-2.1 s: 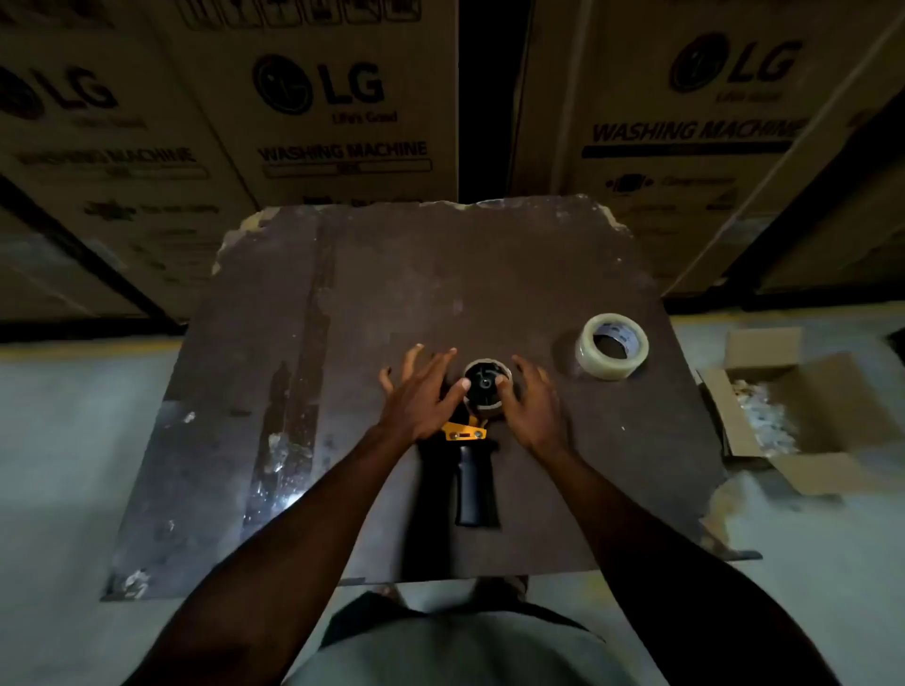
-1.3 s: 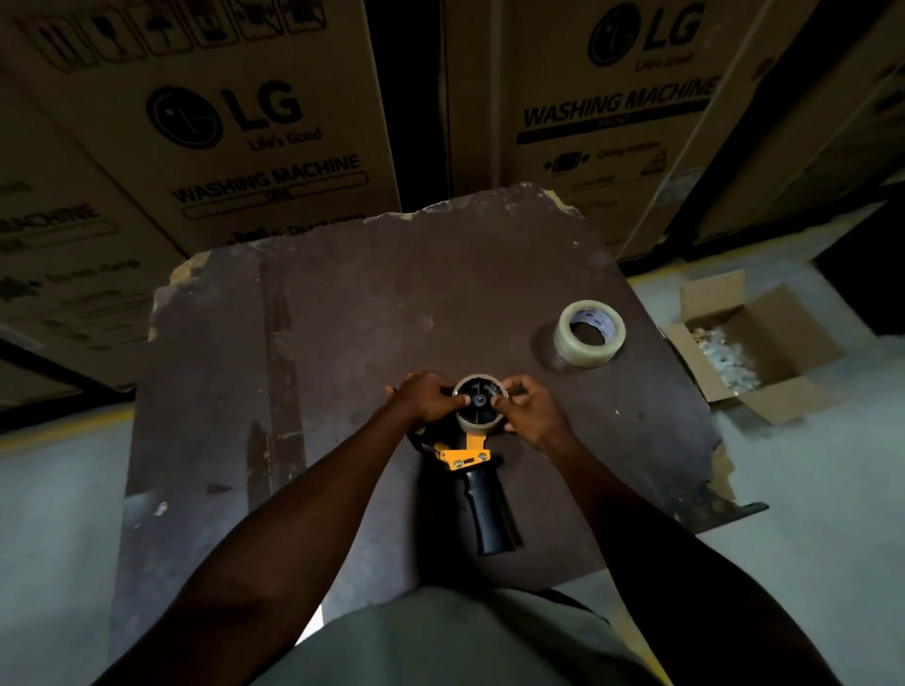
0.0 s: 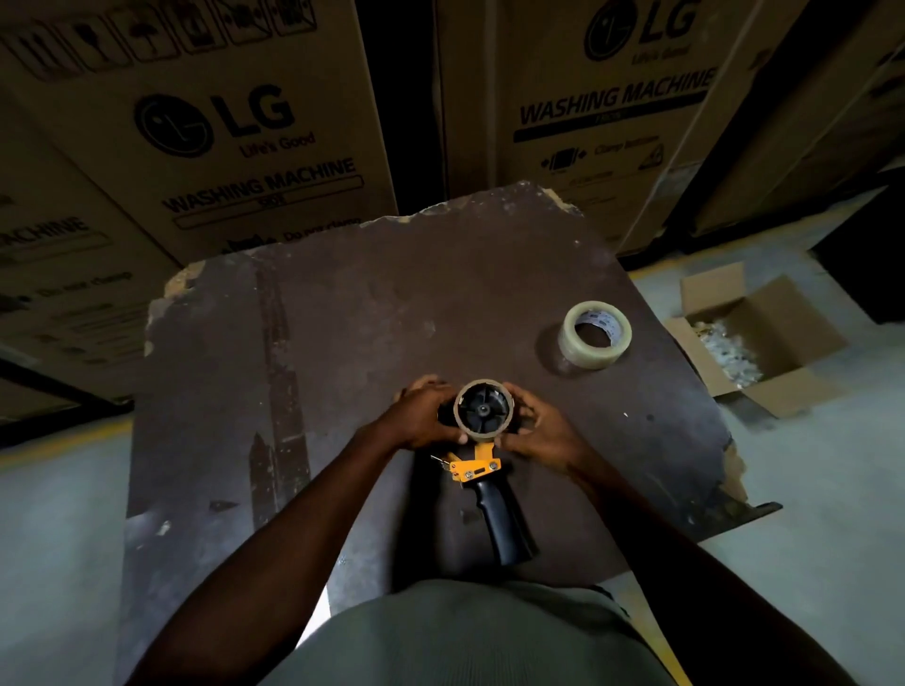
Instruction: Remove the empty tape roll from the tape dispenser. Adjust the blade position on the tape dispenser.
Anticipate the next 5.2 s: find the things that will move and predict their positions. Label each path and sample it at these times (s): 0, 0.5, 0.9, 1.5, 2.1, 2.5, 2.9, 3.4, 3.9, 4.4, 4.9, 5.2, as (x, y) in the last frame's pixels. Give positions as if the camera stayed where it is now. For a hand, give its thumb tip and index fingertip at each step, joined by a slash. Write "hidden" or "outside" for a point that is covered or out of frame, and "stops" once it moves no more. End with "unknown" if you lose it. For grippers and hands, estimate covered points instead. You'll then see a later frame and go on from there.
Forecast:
orange and black tape dispenser: (478, 463) (479, 464) (479, 466) (480, 465) (479, 467) (486, 471) (493, 471) (490, 473) (478, 470) (478, 469) (472, 377) (467, 343)
empty cardboard tape core: (484, 409) (488, 405) (488, 404) (489, 402) (499, 395) (546, 408) (641, 445) (674, 474) stops
left hand: (469, 440)/(469, 394) (482, 432)/(477, 380) (484, 431)/(481, 381) (476, 432)/(474, 377) (492, 421)/(482, 359) (508, 426)/(497, 375) (526, 438)/(516, 395) (511, 437)/(505, 404) (436, 452)/(434, 438) (425, 467)/(423, 458) (417, 372)/(424, 379) (407, 323)/(418, 350)
right hand: (499, 449)/(505, 393) (494, 442)/(495, 394) (500, 441)/(498, 393) (498, 439)/(502, 387) (498, 433)/(511, 375) (536, 440)/(560, 384) (629, 478)/(661, 428) (663, 496)/(699, 466) (495, 503)/(520, 525) (474, 501)/(476, 509) (459, 411)/(460, 419) (449, 373)/(448, 386)

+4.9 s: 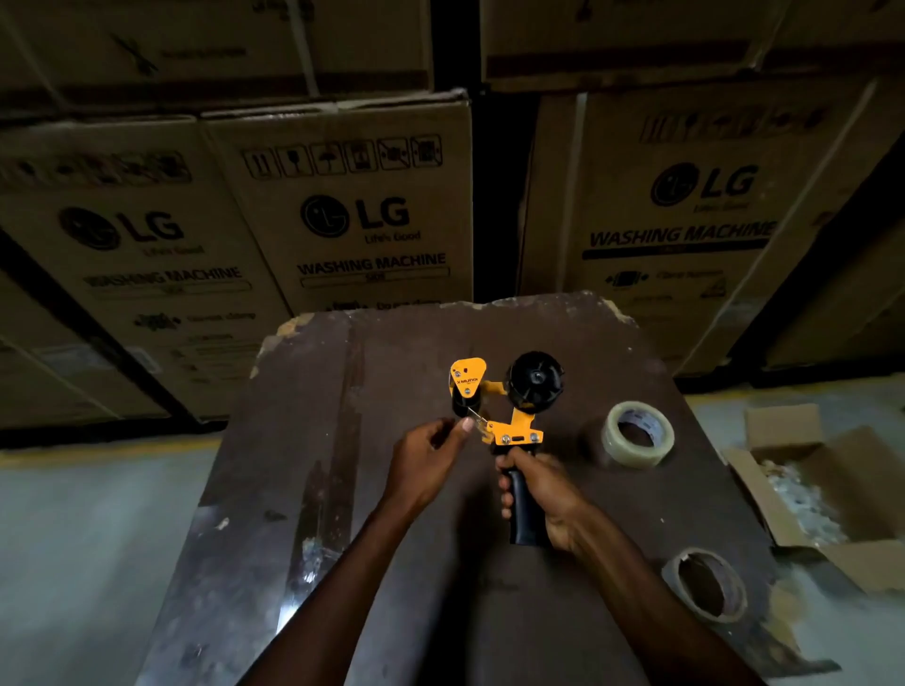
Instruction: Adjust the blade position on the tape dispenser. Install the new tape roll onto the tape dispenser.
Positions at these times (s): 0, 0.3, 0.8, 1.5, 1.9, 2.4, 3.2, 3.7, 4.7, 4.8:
orange and black tape dispenser: (513, 431) (512, 396) (512, 344) (507, 334) (510, 325) (513, 350) (499, 508) (500, 519) stops
left hand: (469, 420)/(472, 430) (470, 373)/(473, 402) (466, 326)/(477, 336) (458, 321)/(471, 324) (465, 337)/(478, 341) (449, 359)/(445, 351) (458, 485)/(452, 465) (474, 496)/(468, 470) (639, 452)/(616, 435) (645, 452)/(618, 436)
right hand: (497, 465)/(497, 471) (495, 426)/(492, 437) (492, 373)/(489, 385) (485, 365)/(483, 376) (489, 356)/(484, 364) (490, 383)/(487, 390) (493, 546)/(491, 555) (490, 544)/(504, 566) (647, 470)/(628, 395) (648, 472)/(617, 398)

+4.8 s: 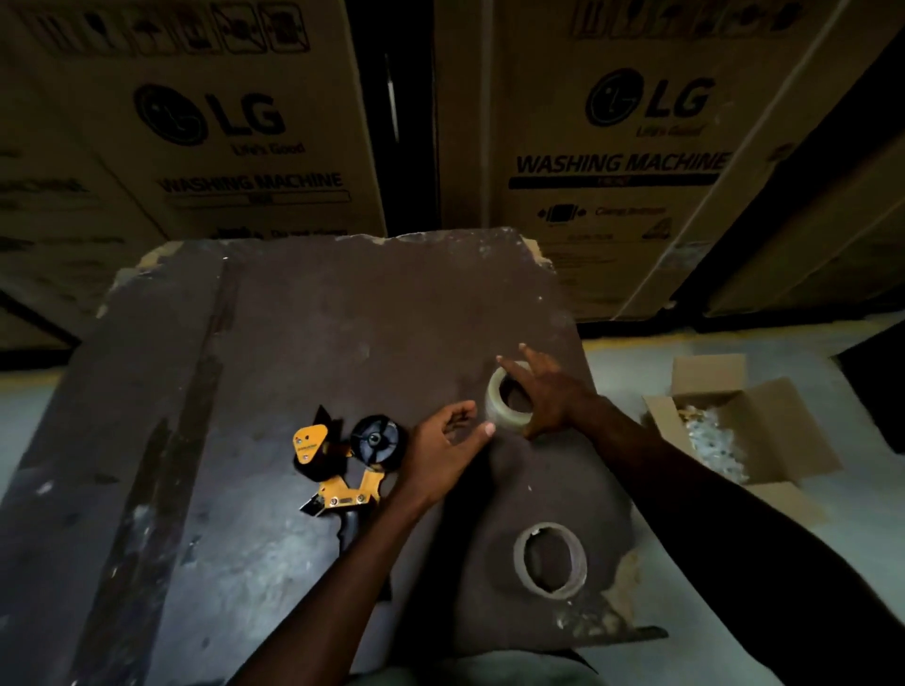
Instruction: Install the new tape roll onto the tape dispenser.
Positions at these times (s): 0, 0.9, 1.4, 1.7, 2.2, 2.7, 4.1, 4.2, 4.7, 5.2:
full roll of clear tape: (513, 395) (419, 402) (374, 400) (354, 403) (323, 420) (333, 403) (359, 405) (363, 401) (363, 422) (360, 436)
left hand: (494, 430)/(476, 407) (416, 394)/(409, 341) (373, 381)/(373, 320) (349, 378)/(354, 328) (319, 347)/(321, 348) (315, 346)/(327, 341) (271, 372)/(282, 359) (270, 386)/(280, 369) (293, 452)/(293, 445) (297, 469)/(302, 463)
right hand: (521, 438)/(504, 356) (432, 384)/(434, 364) (389, 370)/(397, 338) (368, 383)/(379, 329) (327, 408)/(340, 333) (318, 372)/(342, 336) (352, 441)/(362, 334) (356, 437)/(365, 331) (368, 462)/(375, 357) (360, 478)/(371, 379)

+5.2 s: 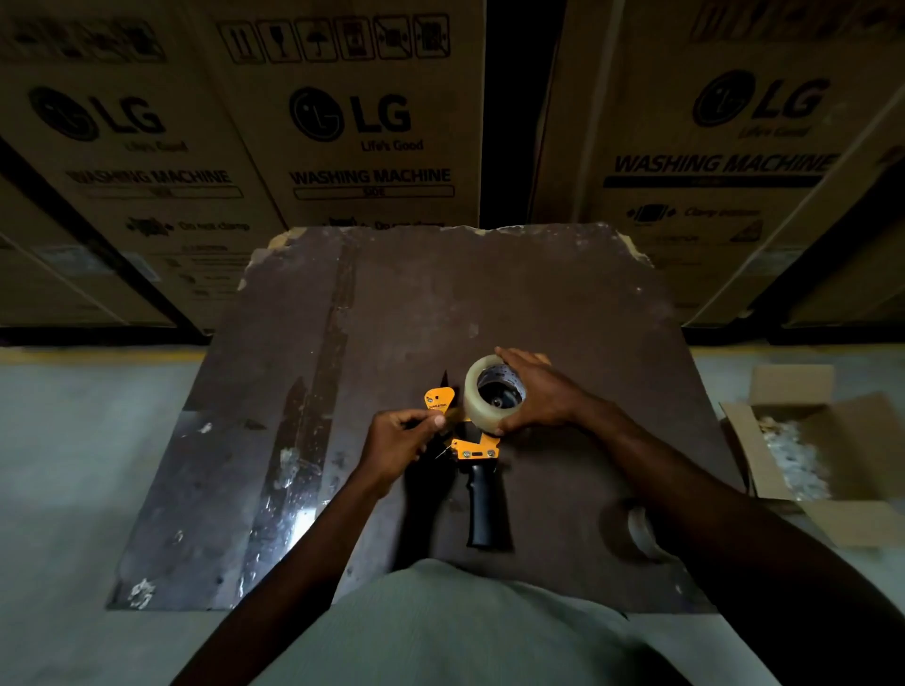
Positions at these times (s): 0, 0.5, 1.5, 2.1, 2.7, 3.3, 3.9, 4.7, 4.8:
left hand: (440, 419)/(441, 416) (440, 422)/(439, 419) (472, 402)/(472, 371) (464, 401)/(467, 371) (478, 400)/(473, 370) (476, 408)/(477, 375) (461, 401)/(465, 380) (454, 425)/(452, 404) (452, 423)/(452, 405)
right hand: (496, 431)/(501, 346) (493, 435)/(497, 352) (520, 393)/(515, 400) (516, 392)/(509, 394) (520, 388)/(510, 395) (517, 397)/(510, 405) (517, 407)/(513, 413) (516, 409)/(518, 418) (518, 408)/(520, 417)

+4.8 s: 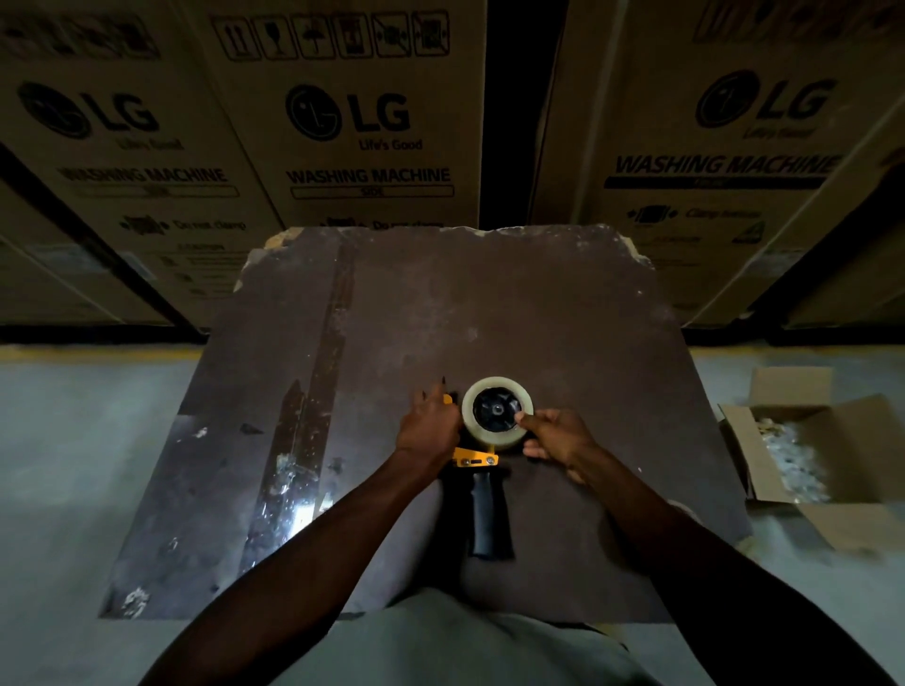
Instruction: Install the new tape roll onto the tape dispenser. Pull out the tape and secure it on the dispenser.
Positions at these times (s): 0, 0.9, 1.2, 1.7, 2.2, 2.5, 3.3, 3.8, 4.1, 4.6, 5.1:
orange and black tape dispenser: (477, 457) (474, 461) (475, 459) (478, 461) (478, 461) (481, 464) (484, 470) stops
left hand: (450, 429)/(451, 410) (422, 457)/(417, 458) (418, 455)/(416, 451) (396, 450)/(408, 447) (412, 454)/(414, 445) (402, 439)/(406, 439) (424, 424)/(426, 423) (442, 431)/(439, 437) stops
right hand: (518, 414)/(520, 424) (470, 493)/(469, 495) (473, 494)/(477, 504) (480, 496)/(485, 499) (478, 497)/(485, 498) (482, 499)/(490, 496) (487, 506)/(498, 507) (485, 511)/(497, 511) (493, 488)/(510, 469) (463, 486)/(455, 462) (459, 470)/(463, 466)

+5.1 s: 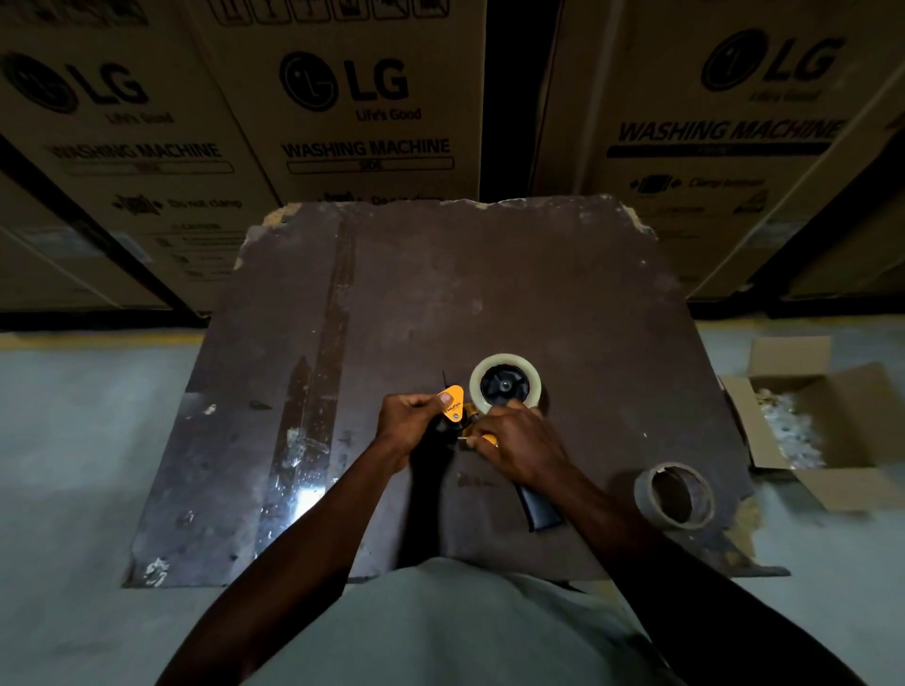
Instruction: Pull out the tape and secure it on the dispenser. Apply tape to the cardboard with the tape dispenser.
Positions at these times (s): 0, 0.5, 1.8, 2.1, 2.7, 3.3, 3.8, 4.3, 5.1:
orange and black tape dispenser: (493, 441) (500, 439) (497, 505) (498, 524) (501, 529) (524, 574) (531, 591) (550, 636) (560, 661)
full roll of clear tape: (505, 386) (505, 388) (508, 463) (497, 491) (494, 494) (519, 542) (526, 559) (540, 609) (559, 630)
left hand: (451, 398)/(449, 404) (436, 390)/(437, 403) (454, 428)/(442, 435) (467, 444)/(456, 448) (468, 444)/(417, 385) (466, 454)/(456, 406) (470, 597)/(484, 476) (470, 587)/(495, 554) (471, 592)/(515, 535)
right hand: (470, 437)/(473, 435) (506, 455)/(526, 480) (493, 538)/(524, 544) (499, 574)/(520, 568) (492, 579)/(505, 572) (512, 617)/(533, 621) (521, 643)/(543, 644) outside outside

